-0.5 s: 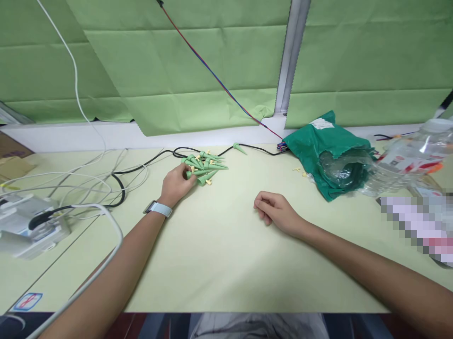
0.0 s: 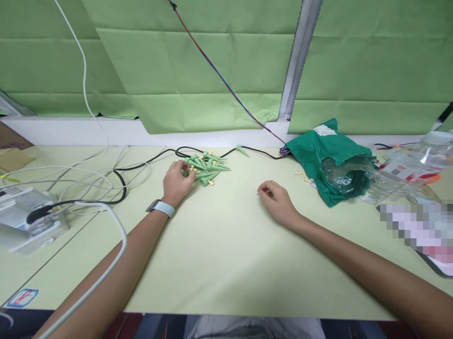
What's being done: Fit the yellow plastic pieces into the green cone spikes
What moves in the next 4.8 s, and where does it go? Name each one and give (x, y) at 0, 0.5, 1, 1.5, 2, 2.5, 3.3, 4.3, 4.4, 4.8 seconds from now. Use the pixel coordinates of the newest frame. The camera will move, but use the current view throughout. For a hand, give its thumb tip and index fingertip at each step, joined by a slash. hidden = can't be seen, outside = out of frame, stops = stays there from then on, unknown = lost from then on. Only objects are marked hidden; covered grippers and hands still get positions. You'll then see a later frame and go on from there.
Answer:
green cone spike: (242, 151) (242, 150) (243, 174) (245, 193) (234, 195) (234, 191) (239, 198) (244, 209) (244, 210) (249, 208)
left hand: (192, 172)/(191, 169) (207, 180)/(207, 180) (209, 181)/(211, 182) (240, 196)/(241, 188) (234, 185)/(237, 181) (233, 184)/(235, 175) (239, 191)/(242, 184) (245, 200)/(246, 196) stops
right hand: (261, 192)/(259, 194) (241, 162)/(242, 158) (254, 182)/(252, 185) (264, 200)/(258, 198) (275, 182)/(270, 177) (303, 177)/(297, 176) (253, 199)/(251, 195) (256, 203)/(249, 204) stops

